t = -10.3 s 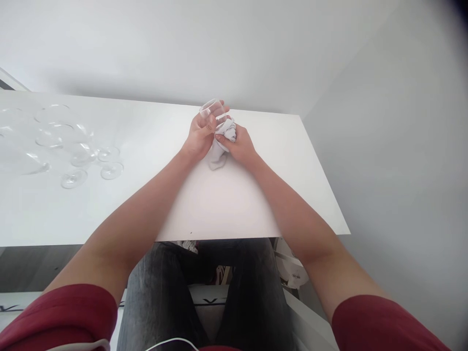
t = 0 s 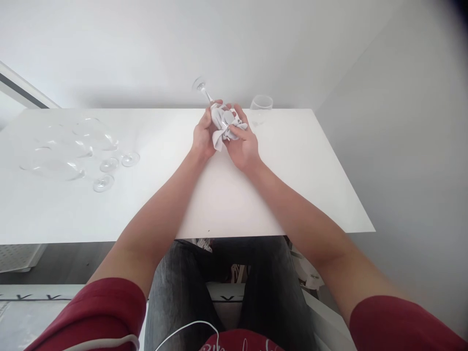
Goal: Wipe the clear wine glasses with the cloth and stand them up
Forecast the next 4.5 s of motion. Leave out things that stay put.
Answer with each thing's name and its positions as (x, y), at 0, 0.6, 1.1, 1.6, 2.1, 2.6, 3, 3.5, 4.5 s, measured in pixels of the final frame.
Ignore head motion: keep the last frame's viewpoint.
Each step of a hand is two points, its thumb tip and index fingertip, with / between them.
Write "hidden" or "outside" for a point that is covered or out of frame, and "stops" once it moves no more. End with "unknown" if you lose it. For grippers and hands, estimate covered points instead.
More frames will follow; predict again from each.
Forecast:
white cloth: (224, 124) (222, 126) (220, 124) (220, 130) (222, 127) (237, 109) (219, 119) (232, 117) (232, 110)
clear wine glass: (217, 112) (218, 115) (215, 115) (212, 119) (215, 118) (209, 122) (205, 126) (221, 116) (218, 107)
right hand: (227, 125)/(234, 101) (219, 129)/(225, 103) (222, 130)/(223, 106) (222, 126)/(230, 106) (222, 128)/(230, 106) (221, 125)/(225, 109) (207, 138)/(213, 112) (218, 127)/(232, 100) (245, 112)/(232, 105)

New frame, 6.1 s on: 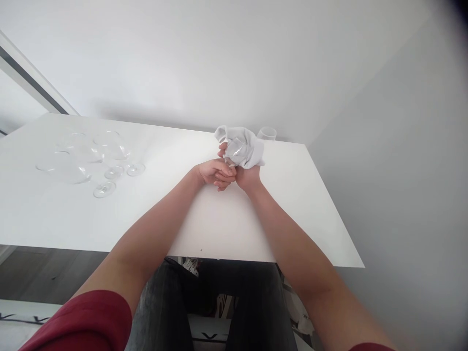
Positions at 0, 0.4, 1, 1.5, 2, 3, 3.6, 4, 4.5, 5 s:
white cloth: (243, 145) (240, 142) (240, 146) (240, 142) (241, 143) (242, 143) (229, 144) (241, 143) (222, 155) (224, 159)
clear wine glass: (234, 152) (235, 152) (234, 149) (234, 147) (234, 153) (238, 151) (231, 147) (246, 140) (221, 139) (197, 134)
left hand: (232, 174)/(219, 170) (232, 172)/(224, 170) (235, 171)/(221, 168) (233, 169)/(220, 166) (233, 174)/(217, 167) (236, 174)/(221, 170) (234, 166)/(219, 169) (206, 128)/(213, 137) (221, 132)/(229, 135) (186, 123)/(201, 123)
right hand: (244, 145)/(228, 147) (232, 154)/(247, 127) (245, 139)/(229, 149) (245, 140)/(235, 142) unknown

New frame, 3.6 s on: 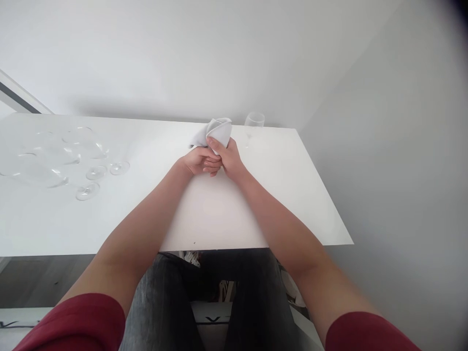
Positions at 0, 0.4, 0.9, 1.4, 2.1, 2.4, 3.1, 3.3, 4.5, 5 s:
white cloth: (214, 134) (227, 131) (209, 146) (212, 150) (220, 154) (227, 163) (220, 158) (220, 158) (205, 151) (205, 159)
clear wine glass: (217, 137) (232, 127) (206, 128) (181, 125) (199, 123) (201, 127) (208, 132) (211, 134) (198, 125) (199, 124)
left hand: (222, 157)/(208, 160) (189, 118)/(199, 128) (205, 121)/(214, 123) (167, 114)/(184, 112) (198, 119)/(197, 107) (197, 117)/(201, 110) (194, 115)/(210, 121) (202, 118)/(214, 124) (197, 119)/(204, 114) (185, 114)/(207, 118)
right hand: (208, 136)/(213, 145) (233, 123)/(222, 132) (203, 139)/(207, 146) (218, 136)/(218, 143) (236, 126)/(216, 135) (229, 129)/(225, 146) (238, 128)/(221, 137) (234, 128)/(221, 138) (200, 150)/(214, 154) (207, 144)/(211, 151)

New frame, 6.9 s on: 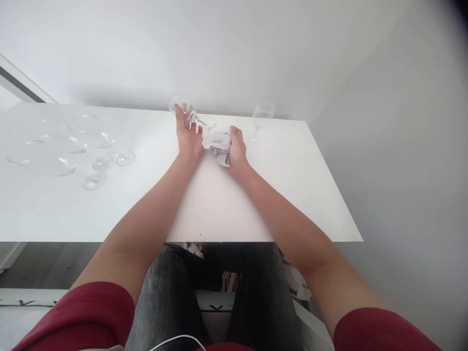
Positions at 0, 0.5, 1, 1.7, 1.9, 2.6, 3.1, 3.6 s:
white cloth: (218, 144) (228, 145) (230, 145) (217, 151) (206, 173) (207, 170) (208, 166) (211, 150)
clear wine glass: (187, 115) (210, 112) (213, 114) (189, 110) (211, 117) (227, 119) (231, 117) (231, 117)
left hand: (175, 104)/(188, 102) (210, 116)/(212, 97) (208, 118)/(213, 96) (201, 108)/(197, 98) (222, 120)/(213, 106) (229, 136)/(229, 124) (229, 138)/(227, 125) unknown
right hand: (232, 121)/(226, 128) (231, 126)/(226, 132) (237, 122)/(234, 130) (213, 129)/(210, 144) (194, 160)/(198, 175) (197, 157)/(198, 170) (198, 150)/(199, 163) (211, 131)/(208, 135)

